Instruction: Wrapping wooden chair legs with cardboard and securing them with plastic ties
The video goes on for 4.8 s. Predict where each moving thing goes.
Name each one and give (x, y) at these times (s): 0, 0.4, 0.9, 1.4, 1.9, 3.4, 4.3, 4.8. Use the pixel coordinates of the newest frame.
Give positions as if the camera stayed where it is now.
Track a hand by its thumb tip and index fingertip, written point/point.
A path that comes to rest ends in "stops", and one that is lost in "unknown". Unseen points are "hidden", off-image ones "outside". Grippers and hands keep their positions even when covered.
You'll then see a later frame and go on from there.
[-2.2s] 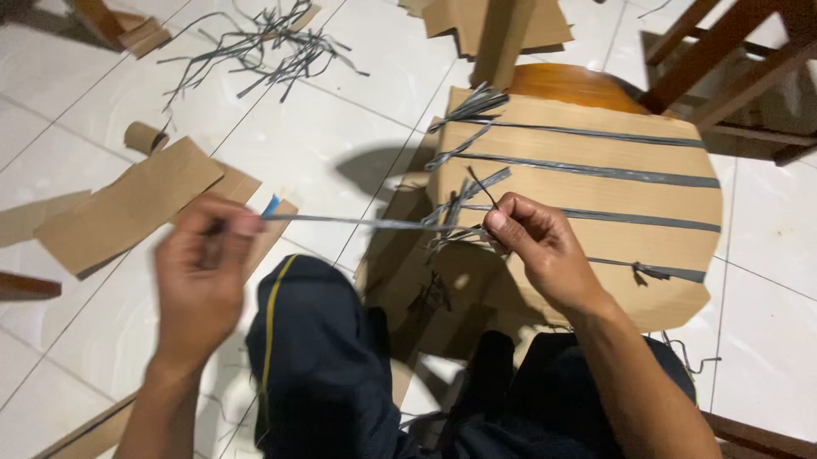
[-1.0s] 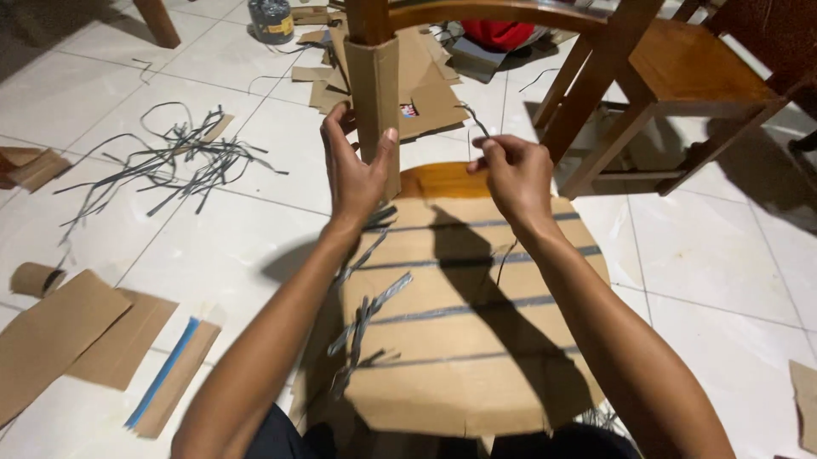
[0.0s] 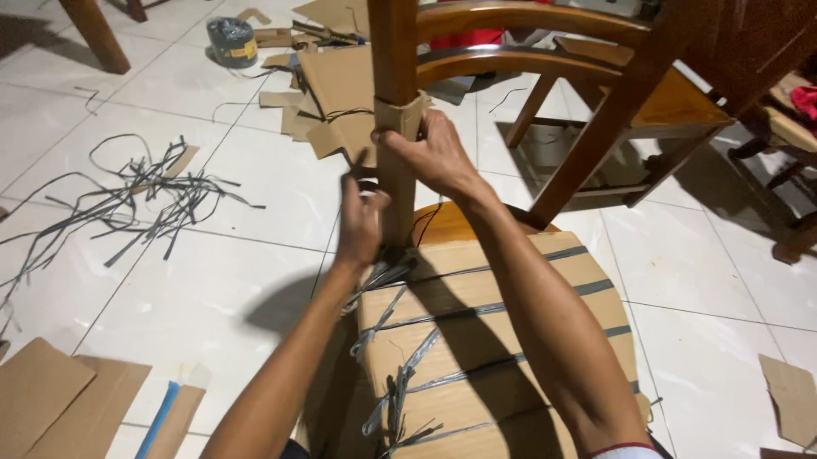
gray plastic tie: (355, 159) (367, 143) (361, 131) (369, 141) (384, 135) (379, 157) (372, 148) (392, 167)
left hand: (389, 190)/(381, 178) (363, 141)/(374, 133) (364, 145)/(371, 142) (371, 135)/(370, 142) (368, 135)/(378, 144) (414, 177)/(409, 172) (373, 156)/(366, 142) (374, 182)/(372, 180)
right hand: (380, 140)/(383, 129) (373, 144)/(386, 129) (398, 149)/(420, 136) (441, 126)/(452, 115) (442, 119)/(433, 112) (377, 178)/(367, 148) (389, 162)/(385, 152) (405, 150)/(401, 148)

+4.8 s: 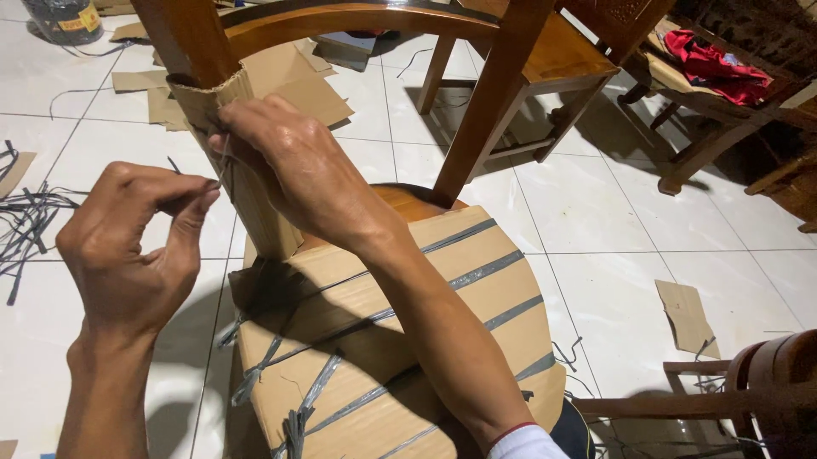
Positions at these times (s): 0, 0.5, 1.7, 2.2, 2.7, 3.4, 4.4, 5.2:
gray plastic tie: (220, 168) (217, 163) (201, 147) (126, 165) (166, 157) (180, 141) (206, 168) (200, 155)
left hand: (205, 188)/(198, 187) (199, 157)/(206, 134) (175, 154)/(161, 152) (159, 164)/(170, 197) (190, 154)/(176, 151) (167, 148)/(130, 167) (172, 144)/(150, 118) (176, 128)/(201, 166)
right hand: (221, 146)/(221, 143) (232, 161)/(215, 144) (240, 144)/(236, 140) (161, 177)/(144, 159) (226, 138)/(189, 85) (217, 116)/(222, 115) (224, 157)/(212, 144) (216, 156)/(212, 139)

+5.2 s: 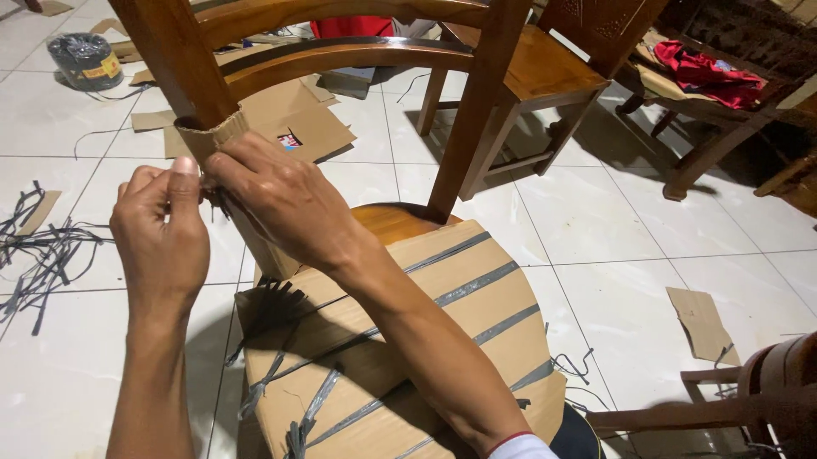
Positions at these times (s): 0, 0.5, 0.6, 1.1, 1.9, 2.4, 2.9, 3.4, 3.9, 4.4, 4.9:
gray plastic tie: (207, 185) (211, 189) (207, 191) (224, 158) (228, 154) (208, 149) (213, 168) (231, 166) (230, 148) (237, 141) (231, 147)
left hand: (185, 162)/(208, 194) (190, 174)/(209, 176) (182, 177)/(198, 182) (136, 179)/(159, 175) (228, 165)/(216, 147) (212, 150)/(210, 152) (163, 152)/(158, 159) (210, 161)/(197, 163) (229, 158)/(218, 146) (228, 157)/(229, 149) (224, 153)/(227, 154)
right hand: (221, 185)/(216, 169) (221, 185)/(214, 177) (214, 183)/(215, 178) (269, 131)/(266, 145) (234, 137)/(246, 144) (236, 166)/(222, 155) (249, 179)/(233, 156) (236, 184)/(222, 169) (242, 150)/(236, 147) (238, 134)/(242, 137) (241, 133)/(236, 137)

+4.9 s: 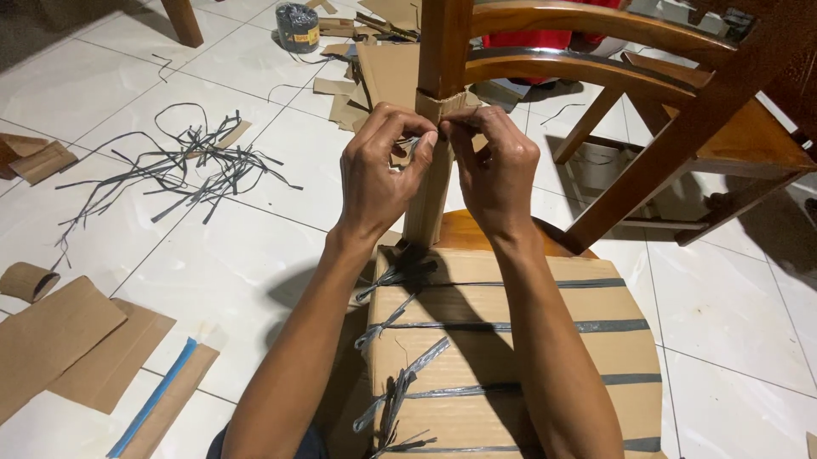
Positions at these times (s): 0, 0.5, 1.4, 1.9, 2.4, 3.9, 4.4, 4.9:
gray plastic tie: (438, 129) (435, 132) (438, 130) (433, 121) (444, 133) hidden hidden (468, 95)
gray plastic tie: hidden hidden hidden hidden hidden outside outside (450, 362)
left hand: (431, 132)/(433, 133) (428, 130)/(431, 132) (441, 143)/(435, 134) (428, 144)/(432, 140) (422, 147)/(419, 141) outside outside (321, 319)/(327, 280)
right hand: (449, 119)/(445, 122) (444, 142)/(439, 137) (452, 137)/(443, 134) (437, 121)/(443, 127) (471, 114)/(473, 123) outside outside (452, 283)/(438, 300)

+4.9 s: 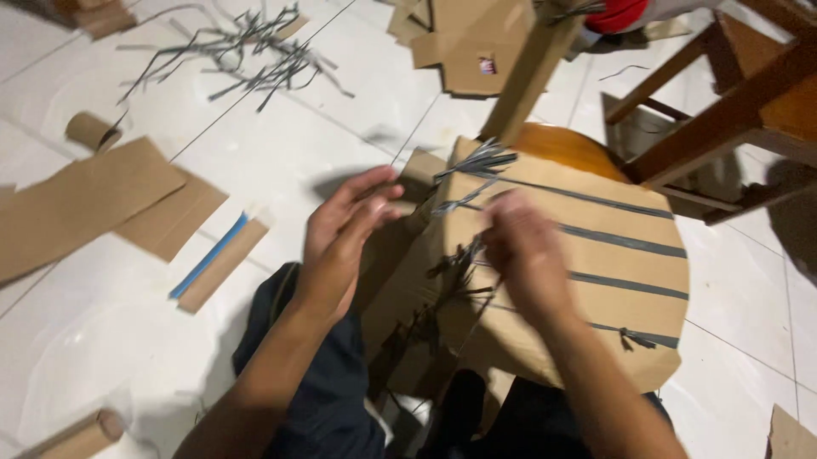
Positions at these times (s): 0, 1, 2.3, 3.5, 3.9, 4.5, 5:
gray plastic tie: (492, 274) (492, 46) (522, 52) (514, 62) (512, 71) (537, 70) (539, 72)
left hand: (380, 202)/(387, 169) (510, 103)/(510, 97) (521, 52)/(518, 53) outside (483, 85)/(507, 55) (536, 91)/(545, 59) (521, 68)/(533, 61)
right hand: (512, 199)/(492, 214) (527, 57)/(537, 45) (578, 88)/(568, 66) (531, 76)/(524, 77) (534, 77)/(529, 79) (560, 80)/(551, 74) (551, 80)/(548, 72)

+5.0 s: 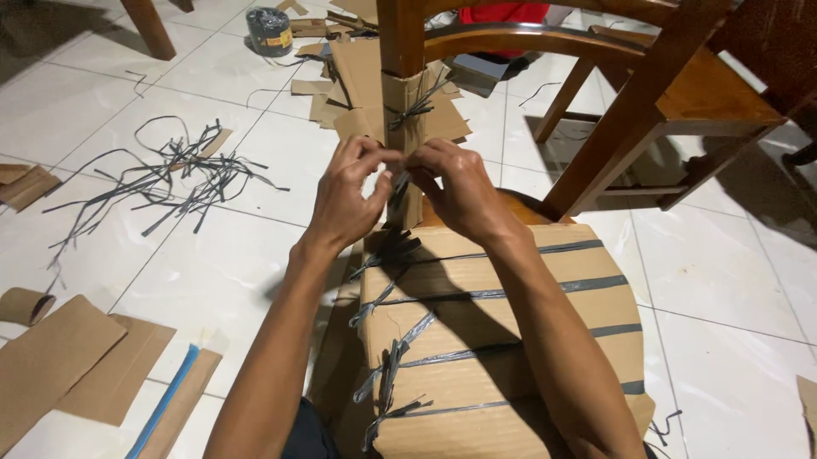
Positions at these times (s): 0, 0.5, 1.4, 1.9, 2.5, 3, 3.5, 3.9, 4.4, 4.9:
gray plastic tie: (402, 172) (399, 162) (408, 153) (408, 152) (391, 148) (401, 156) (395, 163) (399, 162) (397, 155) (409, 159)
left hand: (385, 172)/(395, 163) (387, 153)/(405, 176) (350, 141)/(356, 146) (348, 142)/(354, 148) (396, 177)/(398, 178) (399, 173)/(393, 145) (405, 176)/(376, 137) (392, 174)/(396, 171) (393, 161)/(397, 149) (401, 159)/(400, 152)
right hand: (415, 177)/(407, 173) (403, 163)/(402, 166) (439, 162)/(423, 157) (421, 153)/(414, 149) (400, 149)/(400, 147) (403, 158)/(394, 154) (412, 151)/(405, 155) (411, 152)/(404, 157) (408, 162)/(402, 154) (414, 155)/(412, 155)

